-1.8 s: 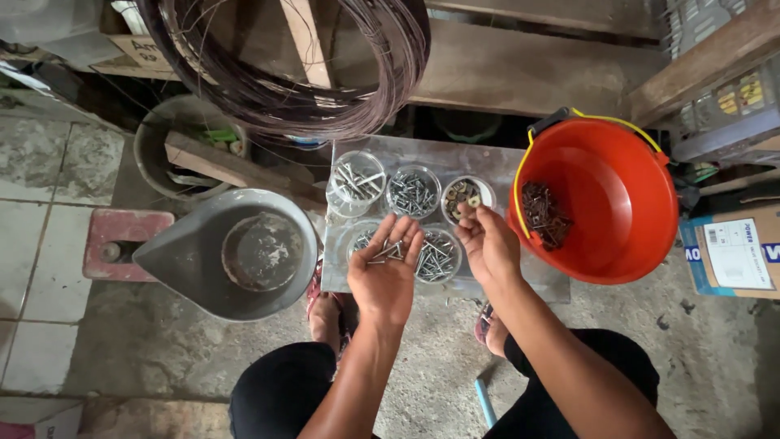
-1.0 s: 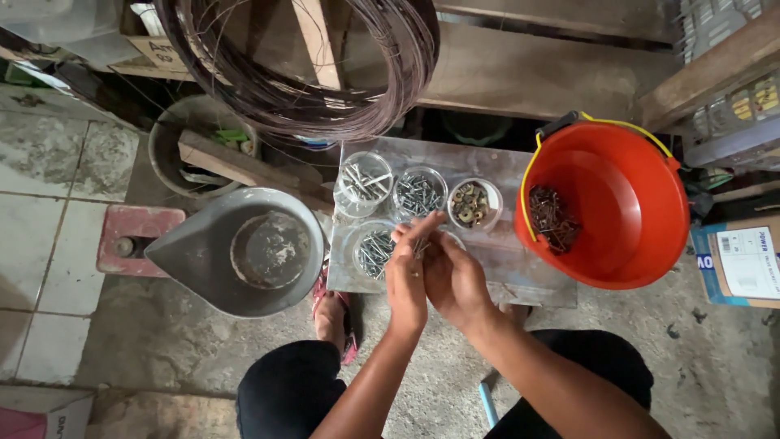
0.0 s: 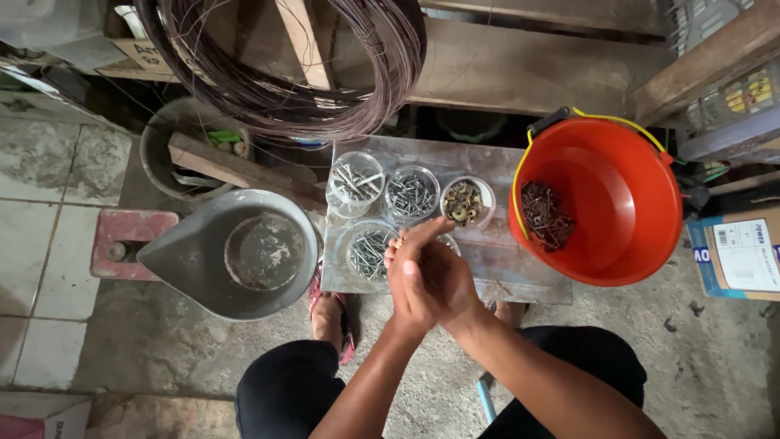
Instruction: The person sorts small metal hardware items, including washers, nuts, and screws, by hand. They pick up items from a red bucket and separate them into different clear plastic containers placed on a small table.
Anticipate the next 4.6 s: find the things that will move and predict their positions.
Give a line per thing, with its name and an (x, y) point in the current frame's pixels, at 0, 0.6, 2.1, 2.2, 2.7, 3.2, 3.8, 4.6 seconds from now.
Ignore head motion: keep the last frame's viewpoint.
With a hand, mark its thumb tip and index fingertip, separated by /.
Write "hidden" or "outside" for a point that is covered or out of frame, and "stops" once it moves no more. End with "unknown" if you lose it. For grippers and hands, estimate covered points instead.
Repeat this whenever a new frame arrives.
small bunch of short silver screws: (411, 263) (408, 275) (437, 180) (434, 179) (428, 182) hidden hidden hidden
left hand: (404, 264)/(445, 221) (330, 250)/(377, 199) (283, 258)/(323, 205) (283, 257)/(323, 204) (286, 257)/(324, 207) (287, 255)/(326, 204) (288, 250)/(325, 203) (296, 243)/(330, 199)
right hand: (426, 241)/(408, 235) (416, 262)/(390, 248) (437, 186)/(425, 154) (434, 184)/(421, 155) (425, 188)/(412, 153) (431, 183)/(428, 147) (451, 223)/(436, 196) (450, 243)/(428, 227)

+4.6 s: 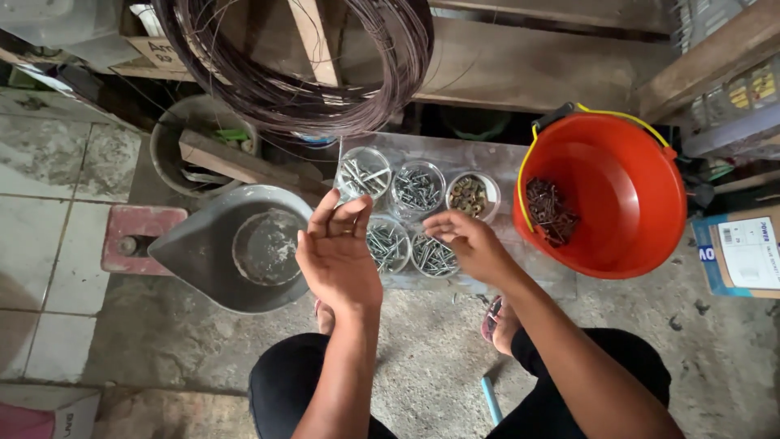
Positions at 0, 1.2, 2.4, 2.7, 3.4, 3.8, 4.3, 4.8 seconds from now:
handful of mixed screws and washers: hidden hidden hidden hidden hidden (595, 201) (610, 201) (613, 195)
left hand: (298, 235)/(331, 192) (309, 226)/(339, 187) (287, 230)/(319, 190) (288, 231)/(320, 191) (293, 227)/(323, 187) (306, 222)/(335, 184) (337, 217)/(364, 185) (362, 213)/(389, 186)
right hand: (450, 236)/(428, 220) (527, 210)/(531, 183) (518, 215)/(527, 189) (538, 194)/(535, 196) (540, 218)/(533, 203) (586, 192)/(582, 186) (640, 173)/(622, 186) (638, 178)/(619, 164)

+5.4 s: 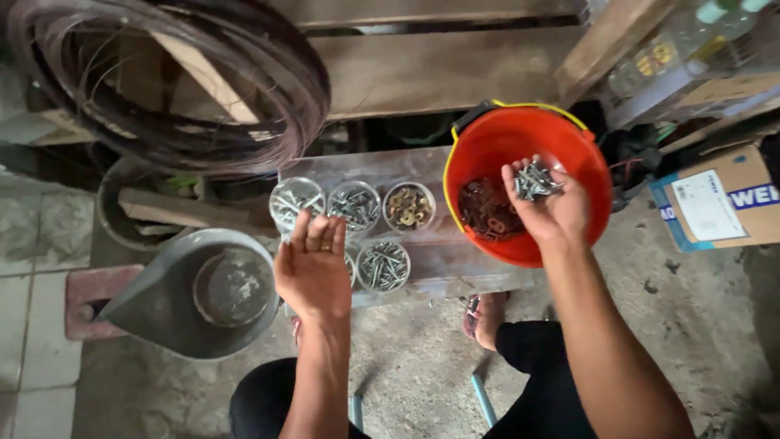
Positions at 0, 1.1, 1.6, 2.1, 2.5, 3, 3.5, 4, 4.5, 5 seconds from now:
handful of mixed screws and washers: (534, 180) (453, 208) (387, 260) (377, 270) (374, 270) (371, 274) (368, 273) (367, 273) (367, 275) (382, 268)
left hand: (282, 244)/(301, 211) (336, 235)/(364, 206) (341, 241)/(371, 212) (342, 244)/(367, 217) (343, 246)/(368, 223) (341, 247)/(365, 228) (342, 245)/(365, 223) (340, 245)/(362, 227) (342, 245)/(361, 226) (349, 245)/(368, 224)
right hand: (553, 170)/(539, 156) (470, 193)/(456, 182) (399, 237)/(380, 234) (385, 244)/(368, 245) (383, 241)/(364, 241) (388, 243)/(370, 243) (384, 241)/(365, 240) (382, 241)/(362, 239) (379, 244)/(360, 241) (414, 216)/(396, 216)

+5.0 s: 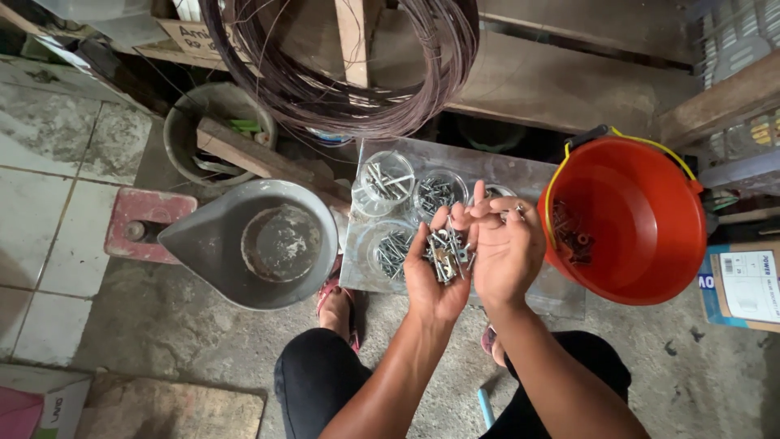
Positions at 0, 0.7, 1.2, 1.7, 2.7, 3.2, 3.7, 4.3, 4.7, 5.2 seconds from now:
handful of mixed screws and washers: (447, 255) (443, 255) (434, 251) (414, 246) (389, 245) (385, 250) (389, 250) (421, 254) (421, 252) (400, 251)
small metal washer: hidden hidden hidden hidden hidden hidden hidden hidden (457, 241) (489, 212)
left hand: (421, 224)/(444, 208) (417, 226)/(439, 212) (410, 221)/(431, 203) (391, 214)/(405, 196) (363, 217)/(378, 197) (357, 223)/(372, 202) (361, 222)/(377, 202) (397, 225)/(417, 208) (397, 223)/(418, 204) (374, 220)/(392, 202)
right hand: (515, 212)/(495, 207) (503, 210)/(482, 205) (519, 201)/(504, 189) (515, 221)/(481, 200) (473, 217)/(465, 184) (471, 210)/(465, 174) (488, 210)/(476, 186) (443, 261)/(433, 248) (464, 238)/(454, 226) (494, 218)/(491, 212)

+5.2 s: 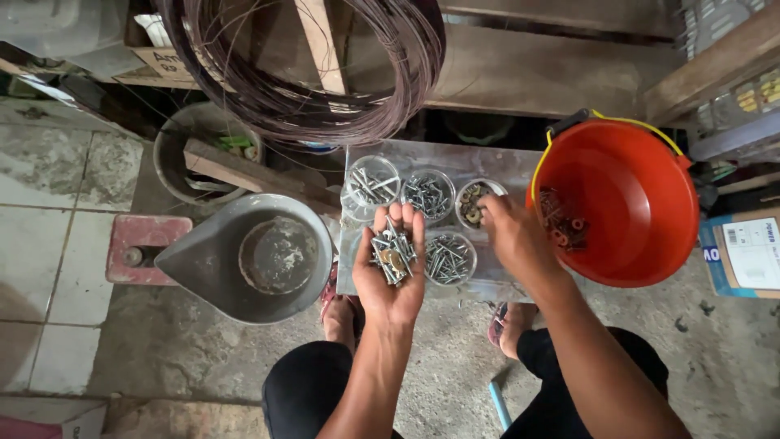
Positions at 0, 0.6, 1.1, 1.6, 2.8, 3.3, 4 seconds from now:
handful of mixed screws and washers: (392, 254) (404, 256) (415, 257) (414, 256) (417, 259) (406, 256) (396, 253)
small metal washer: hidden hidden hidden hidden (431, 255) (463, 225) hidden
left hand: (364, 225)/(380, 205) (376, 227)/(395, 208) (390, 231)/(411, 214) (389, 229)/(409, 211) (393, 232)/(413, 216) (383, 228)/(402, 212) (370, 227)/(388, 208)
right hand: (484, 212)/(481, 206) (435, 255)/(423, 244) (428, 263)/(414, 259) (445, 244)/(436, 237) (439, 252)/(429, 255) (469, 232)/(467, 221) (475, 240)/(450, 204)

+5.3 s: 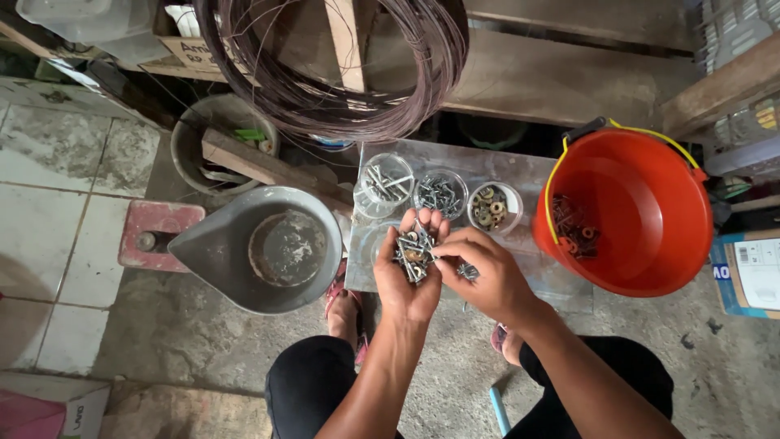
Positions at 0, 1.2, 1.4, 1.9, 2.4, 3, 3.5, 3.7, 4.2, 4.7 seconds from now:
handful of mixed screws and washers: (414, 252) (413, 251) (413, 251) (410, 252) (407, 251) (404, 251) (399, 252) (398, 253) (402, 253) (407, 256)
few short silver screws: (434, 256) (441, 255) (442, 255) (442, 256) (440, 258) (470, 240) (478, 212) (472, 202) hidden hidden
left hand: (390, 227)/(411, 210) (386, 226)/(407, 210) (386, 227)/(407, 210) (386, 225)/(405, 209) (382, 225)/(401, 207) (378, 224)/(396, 205) (372, 224)/(391, 206) (371, 225)/(390, 208) (374, 226)/(394, 209) (379, 229)/(401, 211)
right hand: (436, 261)/(434, 253) (440, 259)/(441, 245) (441, 258)/(441, 244) (443, 262)/(433, 247) (442, 267)/(435, 254) (475, 219)/(465, 227) (476, 190)/(464, 186) (498, 168)/(464, 175) (488, 161)/(459, 154) (448, 230)/(440, 216)

